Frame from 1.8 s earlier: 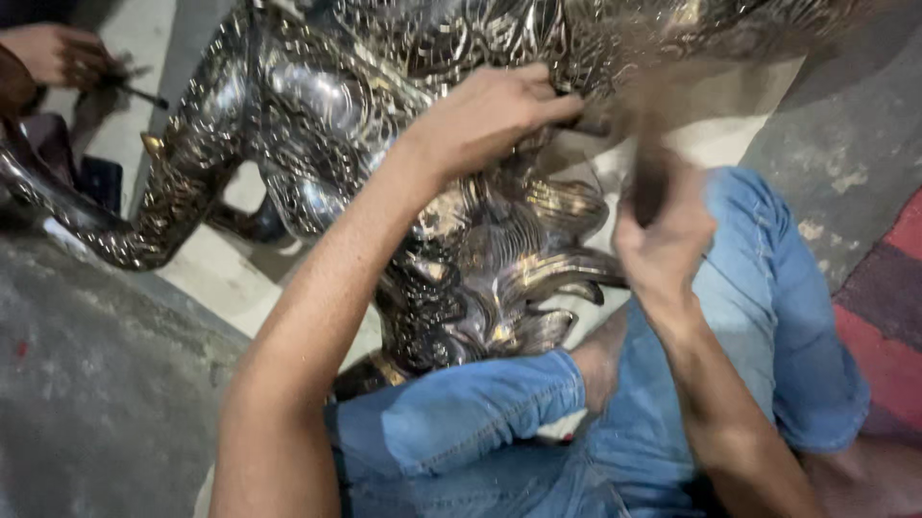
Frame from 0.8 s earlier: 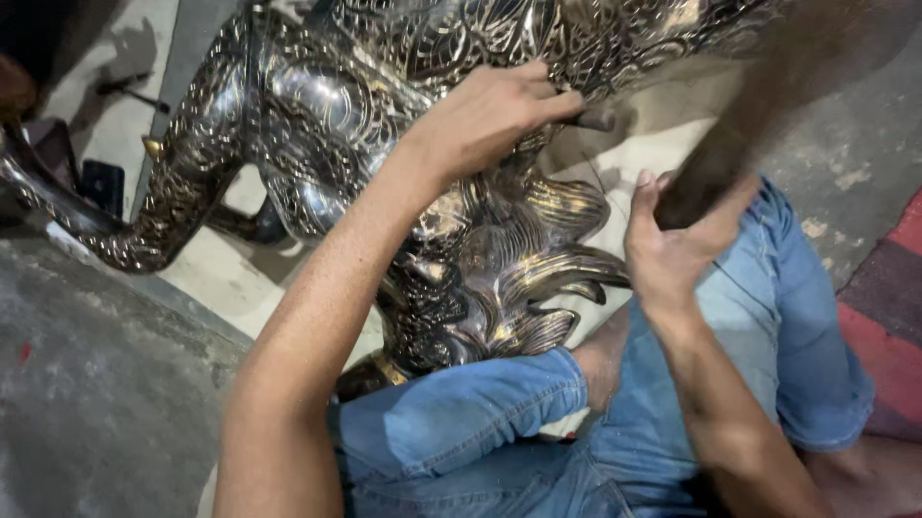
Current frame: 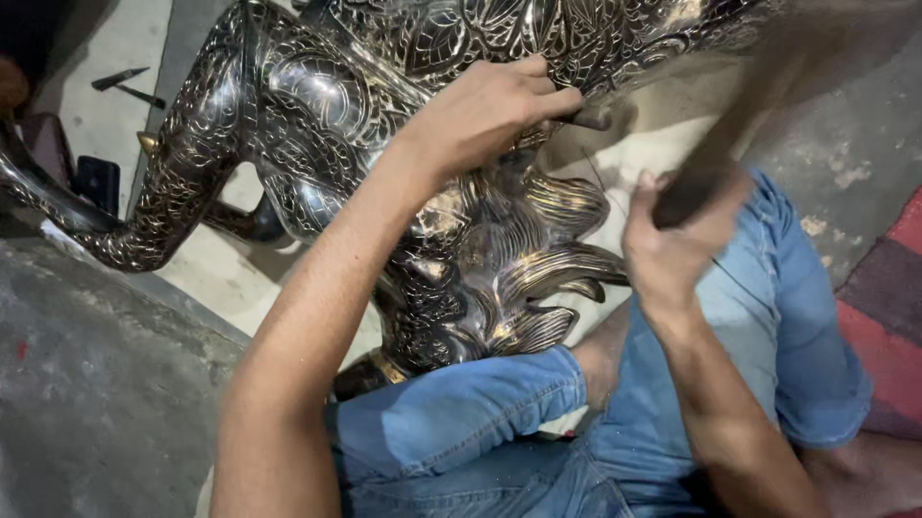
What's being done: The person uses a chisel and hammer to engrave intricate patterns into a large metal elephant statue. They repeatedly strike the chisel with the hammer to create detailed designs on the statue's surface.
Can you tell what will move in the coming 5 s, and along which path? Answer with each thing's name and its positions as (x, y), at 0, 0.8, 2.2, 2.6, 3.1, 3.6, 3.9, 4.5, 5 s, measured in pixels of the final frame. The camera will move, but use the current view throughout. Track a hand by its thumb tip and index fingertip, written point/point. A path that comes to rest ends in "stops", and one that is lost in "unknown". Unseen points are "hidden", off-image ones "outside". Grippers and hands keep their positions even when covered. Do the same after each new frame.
wooden mallet stick: (728, 132) (722, 118) (626, 103) (621, 108) (700, 125) (619, 118) (613, 125) (687, 110) (629, 111)
right hand: (642, 175)/(699, 143) (639, 170)/(683, 147) (635, 179)/(667, 143) (631, 182)/(662, 142) (622, 179)/(671, 145) (623, 186)/(662, 139) (620, 191)/(666, 144) (608, 183)/(653, 169) (634, 182)/(674, 144)

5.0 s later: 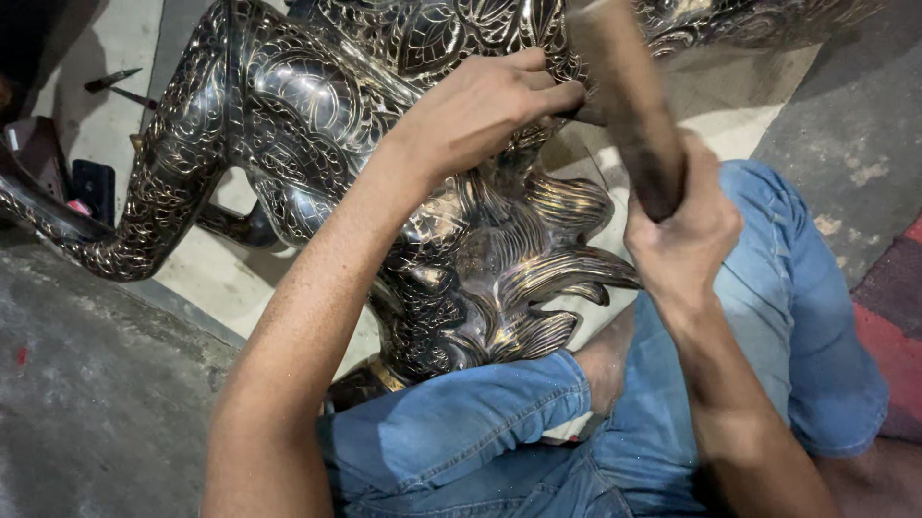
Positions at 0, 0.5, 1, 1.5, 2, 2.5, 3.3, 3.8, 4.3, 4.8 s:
wooden mallet stick: (634, 108) (684, 136) (679, 116) (638, 116) (675, 126) (698, 114) (730, 108) (631, 114) (778, 120) (639, 111)
small metal chisel: (576, 114) (577, 109) (578, 108) (572, 106) (580, 105) (578, 102) (580, 99) (566, 98) (579, 101) (573, 101)
left hand: (541, 112)/(577, 88) (542, 110)/(577, 87) (532, 104)/(580, 85) (537, 99)/(580, 77) (536, 100)/(580, 79) (541, 109)/(575, 83) (540, 100)/(576, 77) (541, 88)/(583, 71) (527, 90)/(573, 76) (534, 96)/(571, 78)
right hand: (639, 181)/(680, 142) (645, 175)/(709, 130) (649, 180)/(705, 128) (650, 177)/(714, 128) (652, 181)/(707, 136) (651, 181)/(705, 136) (649, 179)/(711, 129) (649, 177)/(704, 123) (665, 165)/(726, 134) (642, 173)/(705, 119)

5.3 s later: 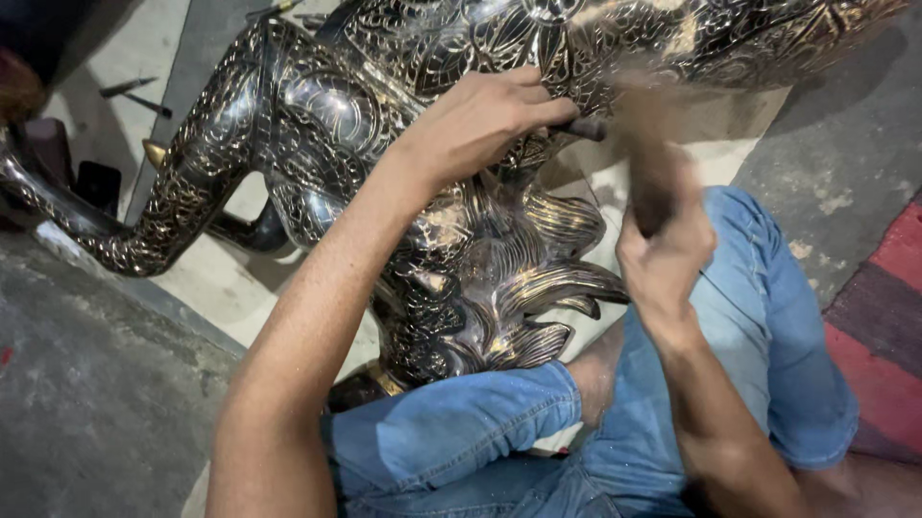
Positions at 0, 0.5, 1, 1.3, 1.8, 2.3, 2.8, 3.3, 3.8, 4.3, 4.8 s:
wooden mallet stick: (650, 158) (683, 123) (683, 136) (688, 133) (686, 140) (649, 124) (753, 124) (634, 109) (668, 96) (730, 101) (719, 122)
small metal chisel: (571, 127) (568, 44) (577, 109) stops
left hand: (539, 126)/(568, 106) (568, 99)/(560, 58) (542, 125)/(572, 96) (542, 129)/(566, 100) (532, 117)/(570, 97) (533, 115)/(572, 93) (544, 117)/(572, 95) (547, 117)/(575, 86) (548, 118)/(571, 93) (545, 116)/(572, 89) (540, 106)/(569, 92)
right hand: (637, 193)/(705, 150) (625, 199)/(667, 176) (618, 196)/(660, 184) (637, 187)/(690, 165) (638, 192)/(710, 150) (623, 187)/(699, 143) (651, 162)/(744, 105) (657, 156)/(719, 109) (644, 138)/(695, 95) (672, 143)/(700, 101) (670, 150)/(712, 104)

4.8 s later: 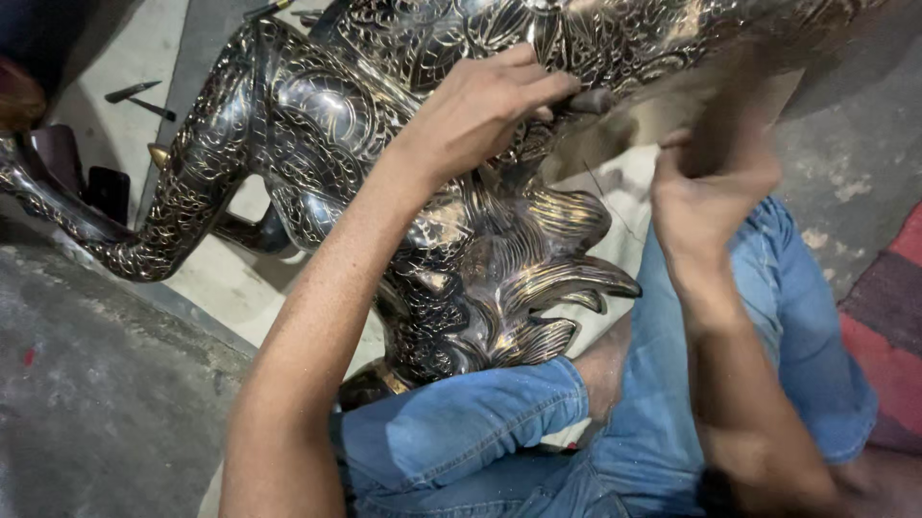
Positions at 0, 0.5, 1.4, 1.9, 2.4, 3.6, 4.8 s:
wooden mallet stick: (728, 108) (626, 86) (642, 69) (656, 73) (749, 69) (692, 61) (650, 78)
small metal chisel: (573, 102) (563, 95) (574, 99) (572, 100) (569, 101) (526, 0) (577, 119)
left hand: (542, 97)/(571, 81) (541, 101)/(563, 84) (544, 102)/(569, 79) (536, 99)/(564, 80) (542, 109)/(561, 88) (529, 39)/outside (595, 140)/(601, 106)
right hand: (677, 139)/(720, 90) (688, 150)/(708, 114) (681, 143)/(692, 112) (677, 151)/(696, 112) (683, 149)/(710, 116) (640, 147)/(671, 123) (603, 169)/(630, 141)

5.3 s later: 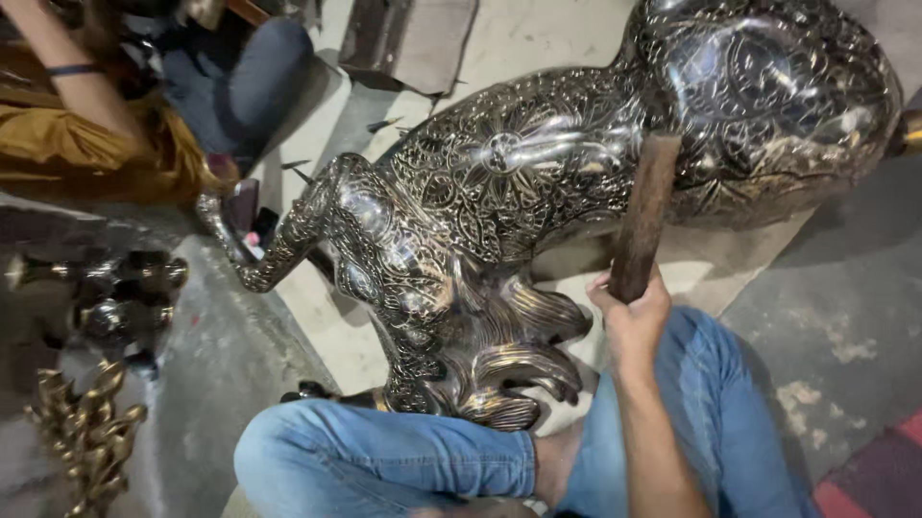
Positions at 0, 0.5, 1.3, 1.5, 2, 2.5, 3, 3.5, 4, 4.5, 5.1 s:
wooden mallet stick: (644, 219) (666, 222) (768, 295) (746, 282) (534, 169) (461, 183) (440, 191) (471, 171) (432, 199) (500, 177) (464, 199)
small metal chisel: hidden hidden (502, 175) (508, 187) (507, 217) hidden hidden hidden hidden hidden hidden
left hand: outside outside (528, 186)/(515, 174) (533, 184)/(520, 173) (523, 202)/(513, 187) (541, 202)/(522, 181) (516, 220)/(483, 181) (548, 215)/(525, 201) (546, 207)/(532, 198) (535, 205)/(529, 197) (531, 204)/(525, 190)
right hand: (590, 287)/(614, 266) (610, 289)/(636, 271) (694, 336)/(723, 328) (690, 322)/(726, 312) (627, 217)/(577, 138) (580, 185)/(483, 168) (552, 189)/(459, 175) (544, 192)/(466, 159) (540, 196)/(473, 165) (575, 199)/(495, 171) (574, 206)/(496, 186)

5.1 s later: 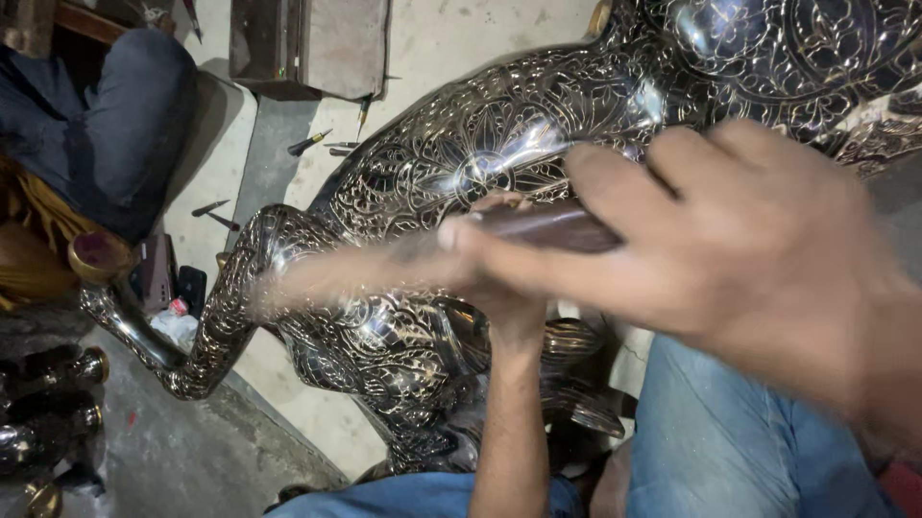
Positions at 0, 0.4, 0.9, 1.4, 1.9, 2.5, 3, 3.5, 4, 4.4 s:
wooden mallet stick: (454, 256) (484, 223) (515, 198) (453, 260) (432, 263) (457, 235) (488, 212) (442, 294) (435, 310) (407, 360)
left hand: (521, 223)/(509, 206) (523, 216)/(498, 201) (511, 224)/(506, 209) (538, 223)/(523, 214) (541, 229)/(516, 207) (529, 229)/(502, 212) (513, 226)/(510, 220) (527, 239)/(511, 218) (542, 242)/(525, 212) (554, 236)/(516, 207)
right hand: (600, 237)/(496, 234) (584, 243)/(488, 218) (644, 227)/(543, 186) (615, 240)/(513, 211) (596, 220)/(483, 210) (581, 207)/(487, 191) (605, 208)/(522, 179) (577, 240)/(486, 222) (505, 218)/(440, 201) (535, 246)/(517, 222)

